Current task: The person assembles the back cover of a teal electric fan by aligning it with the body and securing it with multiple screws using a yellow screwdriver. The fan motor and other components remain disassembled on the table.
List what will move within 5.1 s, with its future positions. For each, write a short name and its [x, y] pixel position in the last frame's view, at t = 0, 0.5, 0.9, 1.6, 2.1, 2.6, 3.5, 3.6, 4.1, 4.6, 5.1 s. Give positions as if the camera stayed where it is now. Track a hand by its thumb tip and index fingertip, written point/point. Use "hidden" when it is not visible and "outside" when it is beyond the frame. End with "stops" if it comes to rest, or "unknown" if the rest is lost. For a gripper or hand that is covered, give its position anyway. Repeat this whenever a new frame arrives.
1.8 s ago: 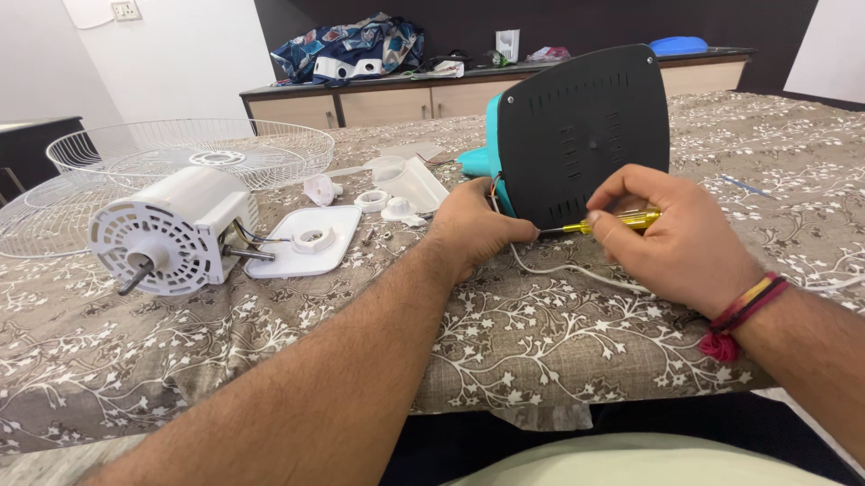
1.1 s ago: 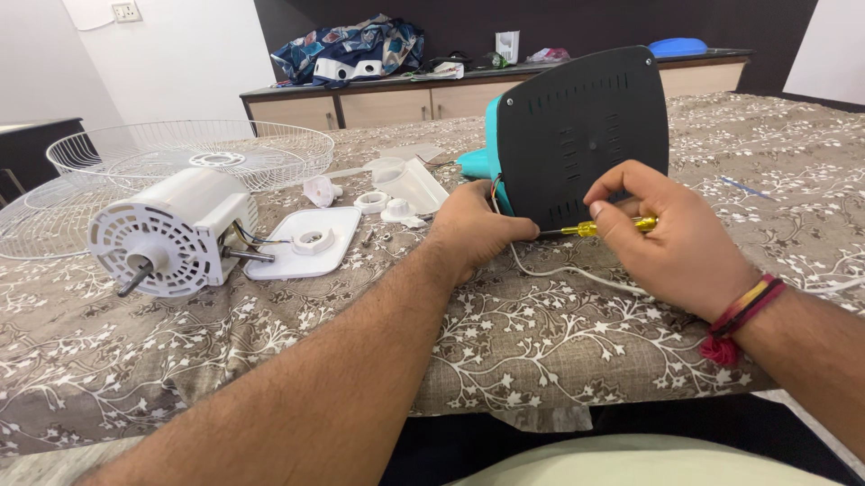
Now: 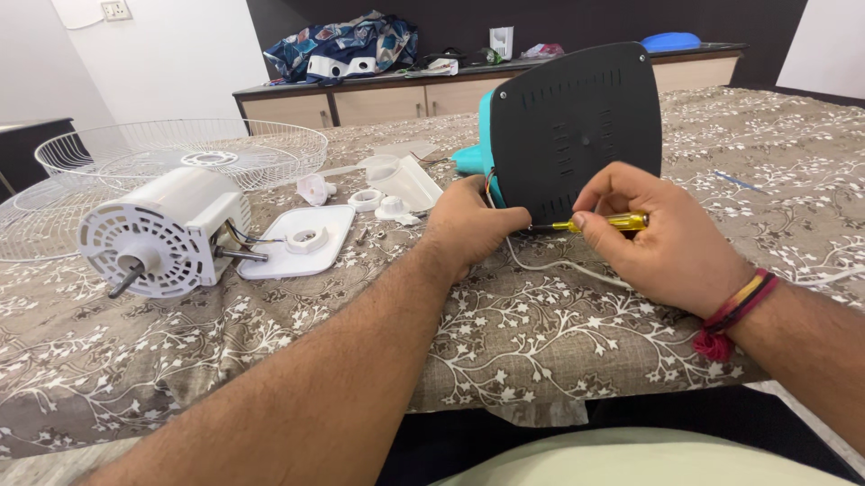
teal fan base with black cover: [572, 135] [569, 135] [570, 135] [570, 135] [570, 143] [536, 140] stops
yellow screwdriver: [592, 224] [590, 225] [591, 224] [591, 226] [580, 229] [556, 232] stops
left hand: [526, 223]/[508, 207] [525, 225]/[506, 206] [525, 224]/[506, 207] [524, 225]/[506, 209] [516, 226]/[499, 206] [490, 230]/[473, 214] [490, 235]/[471, 214] [491, 235]/[472, 215] stops
right hand: [580, 225]/[581, 213] [575, 220]/[582, 212] [569, 230]/[571, 232] [570, 240]/[565, 231] [561, 212]/[560, 232] [546, 221]/[552, 236] [552, 221]/[546, 227] [551, 217]/[547, 219] [548, 239]/[557, 231] [550, 221]/[547, 218] [543, 229]/[548, 230]

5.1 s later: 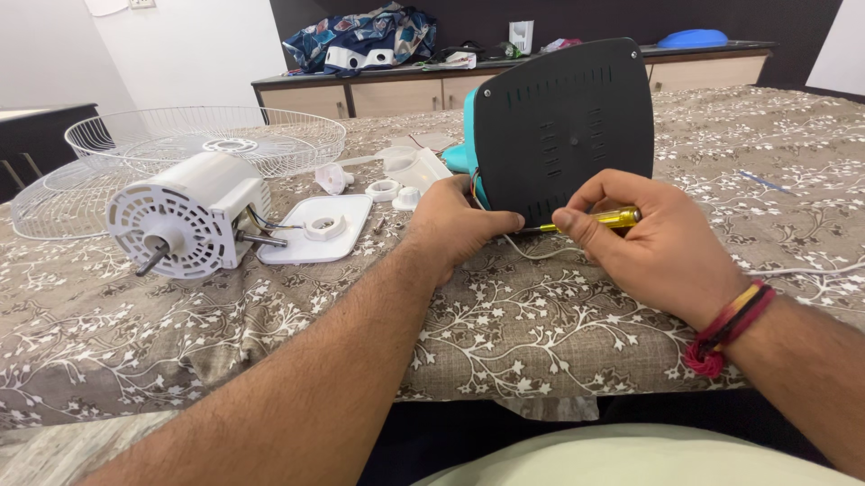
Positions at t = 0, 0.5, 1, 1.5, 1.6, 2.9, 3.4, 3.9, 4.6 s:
yellow screwdriver: [582, 223] [584, 226] [586, 228] [644, 189] [655, 192] [692, 227] stops
small silver screw: hidden hidden hidden [523, 232] [523, 232] hidden hidden hidden [521, 192]
left hand: [519, 229]/[493, 205] [517, 227]/[494, 206] [518, 228]/[493, 207] [520, 227]/[494, 203] [520, 226]/[496, 204] [513, 208]/[501, 207] [515, 207]/[502, 205] [514, 207]/[497, 203] [512, 197]/[510, 186]
right hand: [567, 223]/[572, 224] [565, 240]/[566, 232] [577, 231]/[586, 232] [655, 188]/[646, 185] [674, 197]/[666, 193] [521, 239]/[524, 231] [525, 243]/[528, 233] [536, 228]/[539, 218] [530, 201]/[519, 212]

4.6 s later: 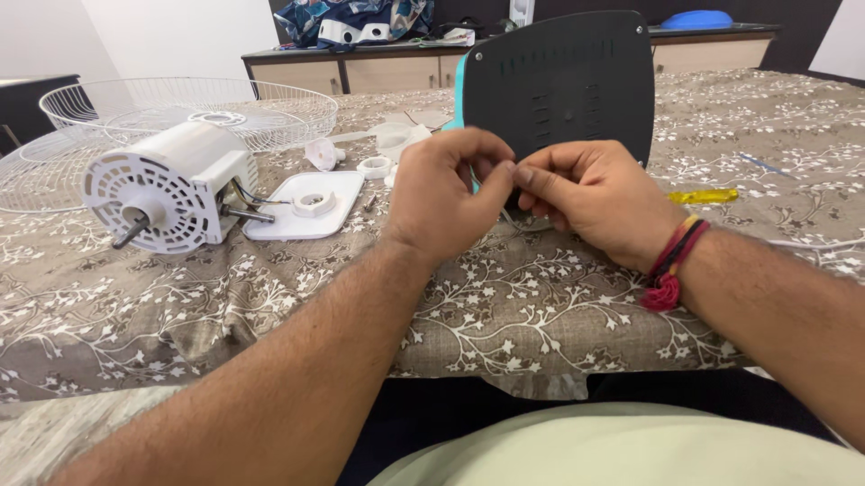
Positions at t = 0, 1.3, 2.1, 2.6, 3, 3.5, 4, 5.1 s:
teal fan base with black cover: [557, 103] [557, 103] [557, 103] [557, 103] [557, 103] [557, 103] [557, 103] [499, 115]
white power cord: [530, 228] [530, 228] [530, 228] [530, 228] [530, 228] [530, 228] [530, 228] [574, 198]
small silver screw: [515, 166] hidden hidden [497, 210] [505, 207] hidden hidden hidden
left hand: [506, 170]/[504, 159] [476, 221]/[474, 215] [480, 222]/[474, 217] [501, 216]/[502, 203] [506, 214]/[503, 207] [319, 176]/[305, 178] [320, 176]/[321, 166] [419, 134]/[403, 134]
right hand: [523, 175]/[512, 187] [489, 265]/[478, 258] [500, 251]/[496, 247] [509, 207]/[512, 205] [510, 199]/[519, 197] [543, 170]/[545, 162] [575, 171]/[575, 171] [601, 189]/[605, 158]

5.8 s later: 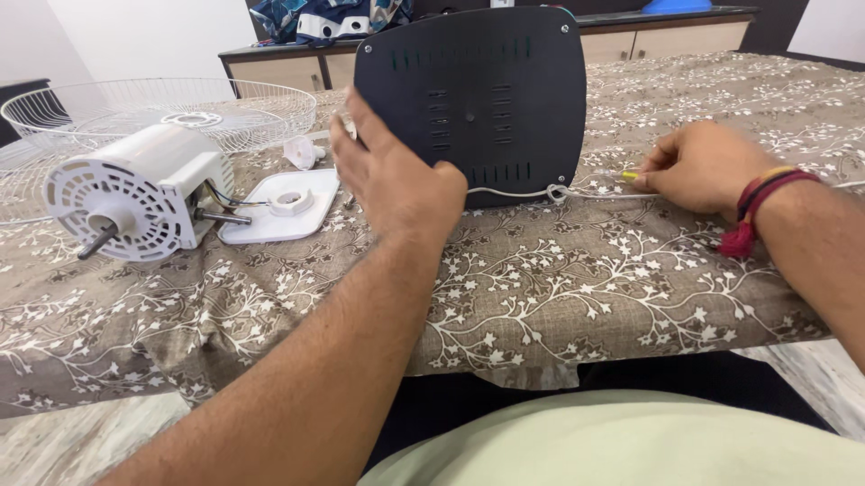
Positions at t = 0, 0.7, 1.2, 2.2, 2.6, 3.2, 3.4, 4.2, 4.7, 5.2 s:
teal fan base with black cover: [470, 108] [512, 107] [527, 108] [533, 108] [516, 111] [530, 95] [542, 89] [551, 94] [522, 81] [526, 79]
yellow screwdriver: [632, 177] [628, 179] [672, 154] [666, 140] [641, 152] [697, 132] [659, 149] [688, 92] [597, 153] [573, 196]
white power cord: [557, 193] [569, 213] [779, 194] stops
left hand: [436, 176]/[338, 92] [441, 184]/[417, 140] [436, 186]/[417, 121] [466, 171]/[393, 126] [465, 140]/[391, 132] [484, 156]/[431, 142] [507, 166]/[460, 145] [508, 176]/[470, 129] [508, 178]/[469, 138] [503, 165]/[478, 139]
right hand: [640, 187]/[655, 183] [583, 212]/[604, 215] [614, 158]/[622, 151] [617, 187]/[633, 185] [596, 182]/[604, 179] [653, 101]/[659, 98] [618, 121]/[616, 123] [641, 134]/[665, 92] [580, 177]/[559, 141] [572, 204]/[555, 208]

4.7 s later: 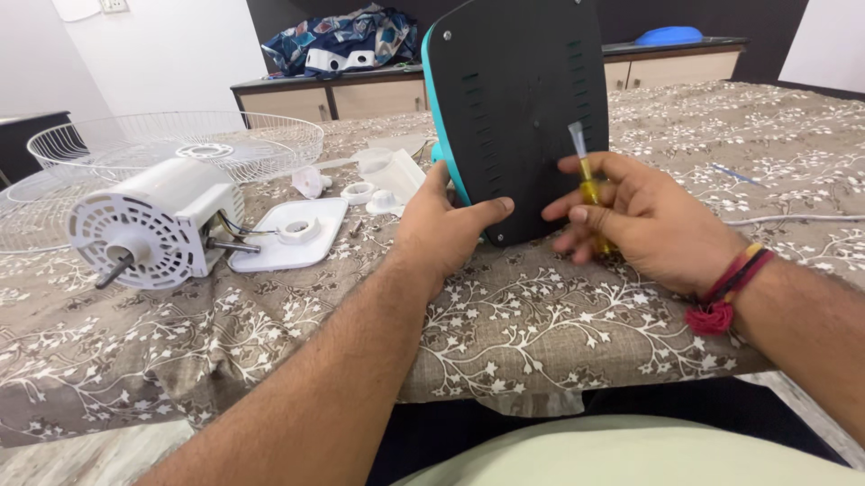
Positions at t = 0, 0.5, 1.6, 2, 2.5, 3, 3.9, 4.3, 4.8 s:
teal fan base with black cover: [518, 119] [521, 117] [533, 129] [534, 129] [532, 129] [533, 128] [533, 130] [532, 124] [531, 123]
yellow screwdriver: [589, 189] [569, 229] [573, 252] [565, 251] [566, 250] [564, 249] [570, 224] [564, 235] [572, 223]
left hand: [508, 208]/[470, 170] [502, 196]/[478, 170] [507, 205]/[485, 187] [507, 203]/[487, 187] [508, 204]/[486, 188] [508, 204]/[484, 190] [512, 205]/[488, 203] [512, 202]/[489, 195] [511, 201]/[488, 192]
right hand: [577, 207]/[556, 172] [570, 233]/[554, 236] [584, 242]/[581, 262] [580, 246]/[576, 261] [573, 241]/[574, 258] [571, 242]/[579, 260] [555, 233]/[562, 232] [574, 221]/[571, 237] [574, 195]/[562, 208]

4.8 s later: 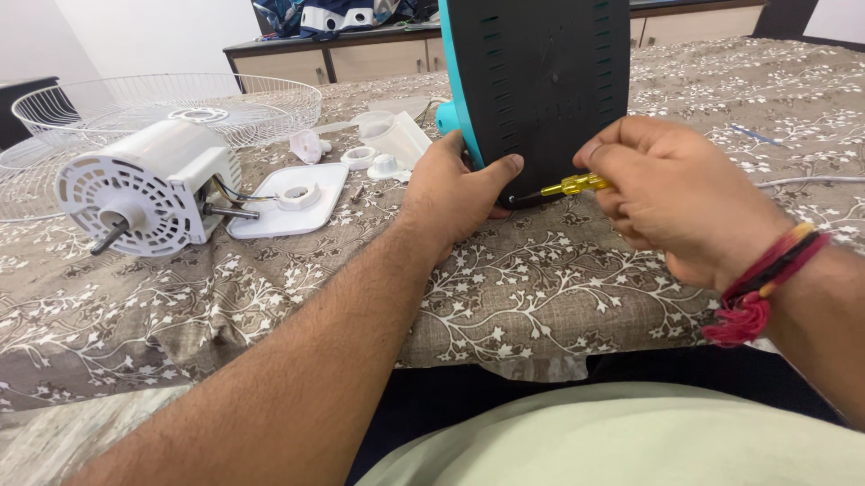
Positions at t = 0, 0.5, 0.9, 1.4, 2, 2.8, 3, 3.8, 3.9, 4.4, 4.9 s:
yellow screwdriver: [581, 184] [575, 185] [572, 183] [579, 186] [580, 179] [582, 202] [581, 203] [578, 197] [575, 197] [586, 189] [586, 187]
right hand: [585, 153]/[571, 169] [576, 161]/[576, 182] [574, 168]/[574, 178] [569, 212]/[557, 221] [590, 161]/[589, 179] [595, 198]/[600, 203] [596, 198]/[604, 207] [585, 173]/[575, 184] [585, 177]/[580, 182] [561, 194]/[566, 196] [586, 188]/[595, 185]

